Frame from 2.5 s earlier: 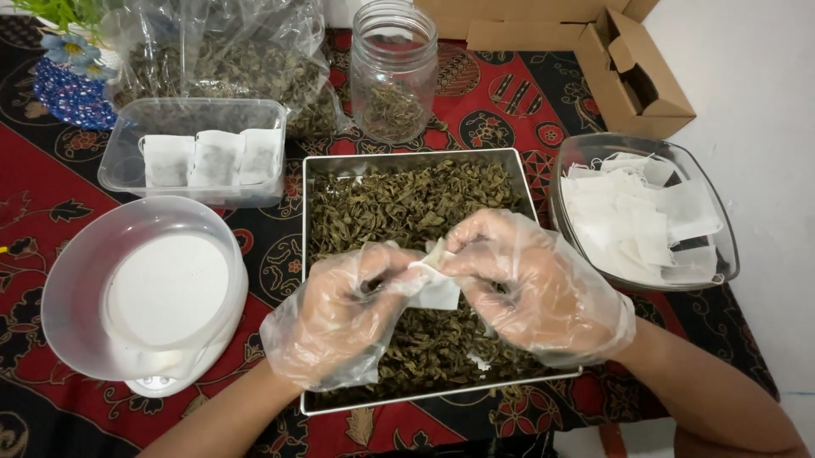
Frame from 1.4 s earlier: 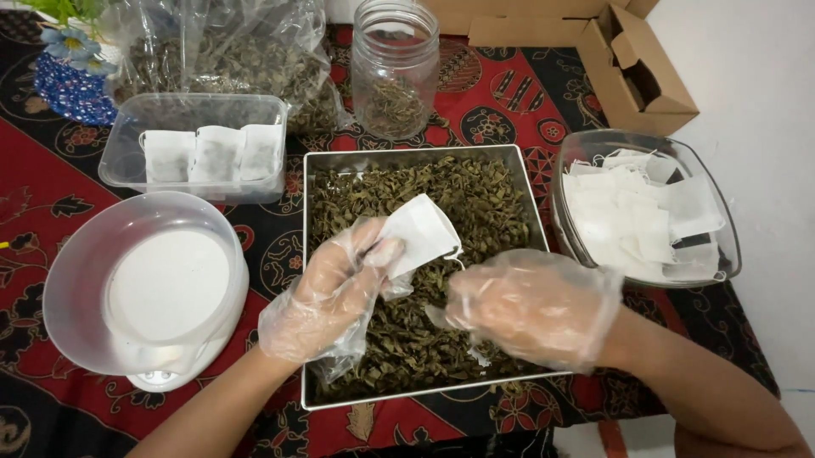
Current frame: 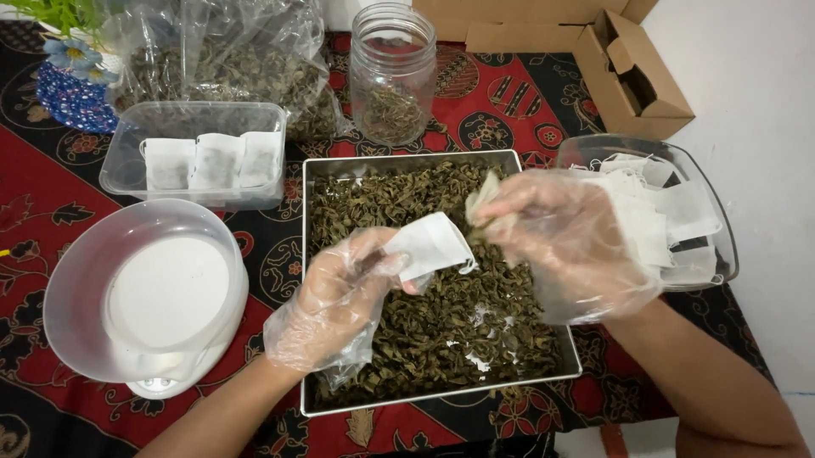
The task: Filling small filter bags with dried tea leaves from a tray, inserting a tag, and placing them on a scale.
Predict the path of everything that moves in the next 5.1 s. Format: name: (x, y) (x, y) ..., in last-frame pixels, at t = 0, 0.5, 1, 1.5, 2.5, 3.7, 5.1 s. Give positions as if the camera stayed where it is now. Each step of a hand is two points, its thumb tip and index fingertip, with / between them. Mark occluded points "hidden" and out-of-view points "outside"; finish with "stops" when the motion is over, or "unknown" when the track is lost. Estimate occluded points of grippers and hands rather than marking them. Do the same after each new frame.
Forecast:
white drawstring tea filter bag: (427, 247) (433, 249) (429, 250) (431, 245) (420, 296) (411, 261) (428, 277)
left hand: (400, 266)/(420, 248) (404, 270)/(422, 249) (405, 270)/(418, 248) (403, 274)/(412, 236) (408, 290)/(425, 280) (417, 285)/(422, 242) (424, 293)/(432, 276)
right hand: (508, 229)/(494, 216) (480, 240)/(479, 221) (479, 249)/(477, 240) (488, 239)/(472, 223) (438, 316)/(426, 309) (480, 277)/(460, 284) (463, 280)/(448, 274)

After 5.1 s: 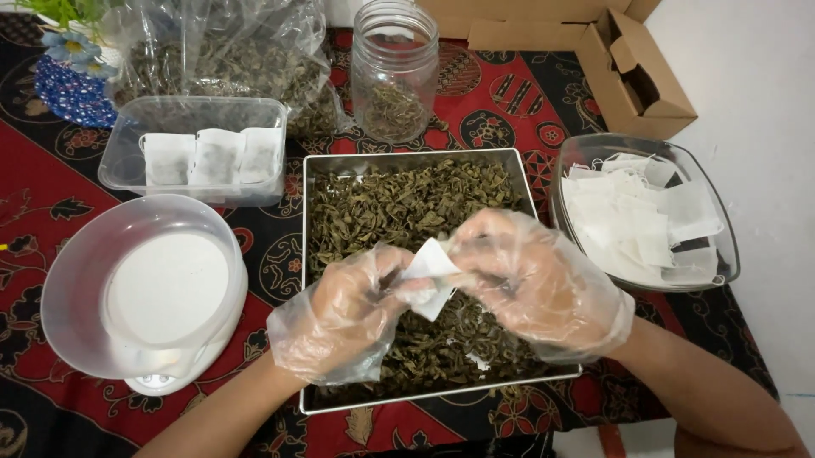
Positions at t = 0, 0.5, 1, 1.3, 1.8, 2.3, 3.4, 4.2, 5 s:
white drawstring tea filter bag: (429, 276) (417, 305) (414, 260) (413, 243) (413, 243) (418, 251) (420, 257) (412, 250) (417, 260)
left hand: (425, 292)/(433, 275) (404, 304)/(421, 293) (408, 280)/(415, 258) (401, 268)/(416, 231) (418, 287)/(418, 230) (419, 287)/(423, 241) (423, 283)/(428, 240) (420, 277)/(419, 238) (433, 299)/(427, 253)
right hand: (464, 280)/(449, 273) (465, 315)/(442, 290) (484, 260)/(463, 252) (493, 240)/(466, 237) (510, 261)/(479, 245) (463, 295)/(457, 288) (484, 244)/(476, 226) (457, 266)/(456, 234) (449, 264)/(442, 245)

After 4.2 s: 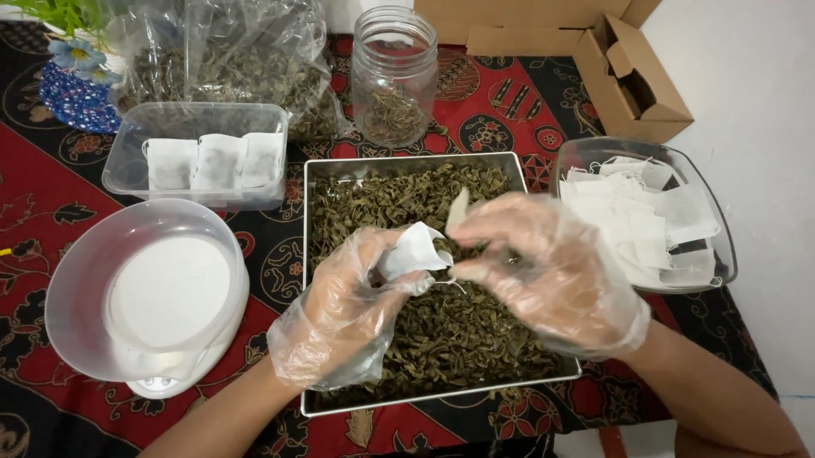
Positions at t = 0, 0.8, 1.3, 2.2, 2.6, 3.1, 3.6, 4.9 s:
white drawstring tea filter bag: (413, 253) (417, 263) (424, 306) (418, 262) (416, 262) (407, 259) stops
left hand: (420, 280)/(419, 242) (433, 301)/(427, 256) (410, 285)/(423, 278) (428, 301)/(421, 229) (423, 292)/(422, 254) (426, 292)/(415, 247) (415, 280)/(416, 261) (406, 275)/(415, 250)
right hand: (457, 269)/(456, 237) (449, 267)/(442, 248) (437, 307)/(428, 294) (445, 276)/(442, 244) (486, 255)/(479, 232) (476, 235)/(453, 234) (499, 250)/(516, 237) (477, 296)/(456, 299)

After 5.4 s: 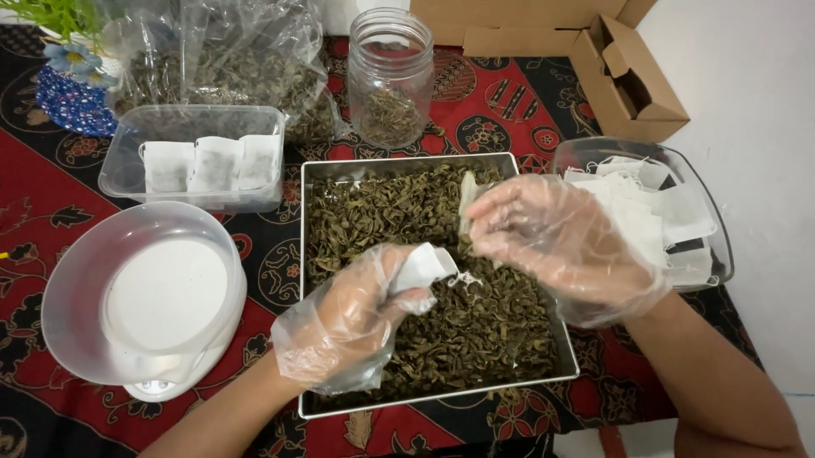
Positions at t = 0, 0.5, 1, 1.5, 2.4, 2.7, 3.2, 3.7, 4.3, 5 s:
white drawstring tea filter bag: (423, 268) (427, 282) (423, 274) (419, 266) (422, 267) (412, 274) (413, 269) (401, 250) (401, 256) (414, 274)
left hand: (426, 292)/(431, 273) (427, 302)/(436, 275) (428, 298)/(418, 296) (436, 309)/(433, 268) (414, 294)/(424, 264) (409, 283)/(420, 272) (414, 296)/(423, 266) (407, 275)/(408, 256) (419, 287)/(414, 253) (426, 297)/(425, 263)
right hand: (477, 245)/(466, 216) (457, 276)/(442, 239) (468, 251)/(462, 238) (449, 269)/(446, 254) (464, 278)/(432, 270) (446, 282)/(440, 275) (443, 283)/(437, 275) (533, 227)/(507, 230) (519, 236)/(487, 261) (480, 249)/(466, 239)

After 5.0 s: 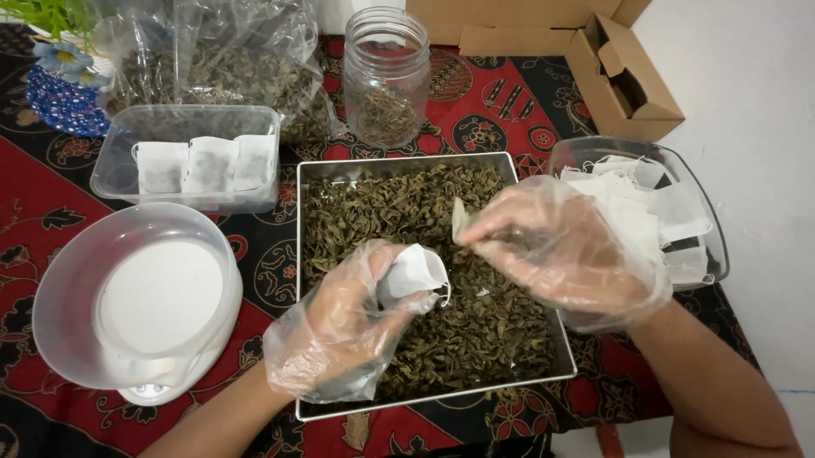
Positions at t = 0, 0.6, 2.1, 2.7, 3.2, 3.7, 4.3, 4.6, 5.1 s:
white drawstring tea filter bag: (411, 275) (417, 279) (428, 276) (415, 297) (410, 266) (406, 245) (409, 252) (412, 256) (423, 273)
left hand: (424, 298)/(422, 263) (428, 301)/(429, 263) (425, 296)/(425, 271) (401, 292)/(423, 278) (415, 294)/(417, 276) (399, 272)/(407, 248) (404, 282)/(411, 249) (409, 280)/(414, 254) (412, 288)/(419, 256)
right hand: (478, 249)/(464, 239) (466, 262)/(445, 253) (435, 291)/(432, 253) (449, 294)/(416, 295) (460, 280)/(447, 262) (494, 242)/(466, 254) (513, 243)/(482, 261) (488, 284)/(469, 272) (471, 264)/(464, 258)

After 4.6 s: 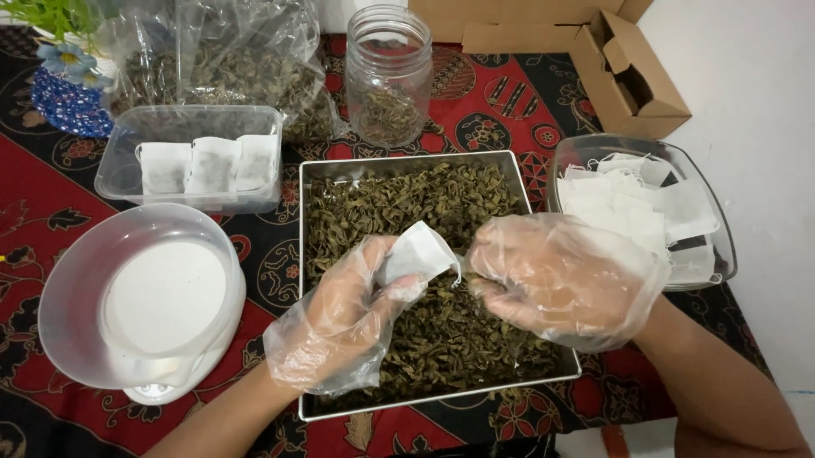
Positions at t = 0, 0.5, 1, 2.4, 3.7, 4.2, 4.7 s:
white drawstring tea filter bag: (415, 256) (426, 272) (423, 267) (420, 292) (137, 290) (148, 300) (148, 300)
left hand: (412, 280)/(418, 254) (415, 287)/(423, 256) (405, 282)/(419, 266) (427, 297)/(428, 280) (362, 256)/(324, 269) (366, 255)/(381, 263) (362, 250)/(368, 243)
right hand: (492, 284)/(473, 272) (475, 264)/(468, 258) (467, 266)/(457, 250) (448, 285)/(439, 276) (146, 267)/(163, 278) (169, 201)/(174, 204) (167, 194)/(182, 183)

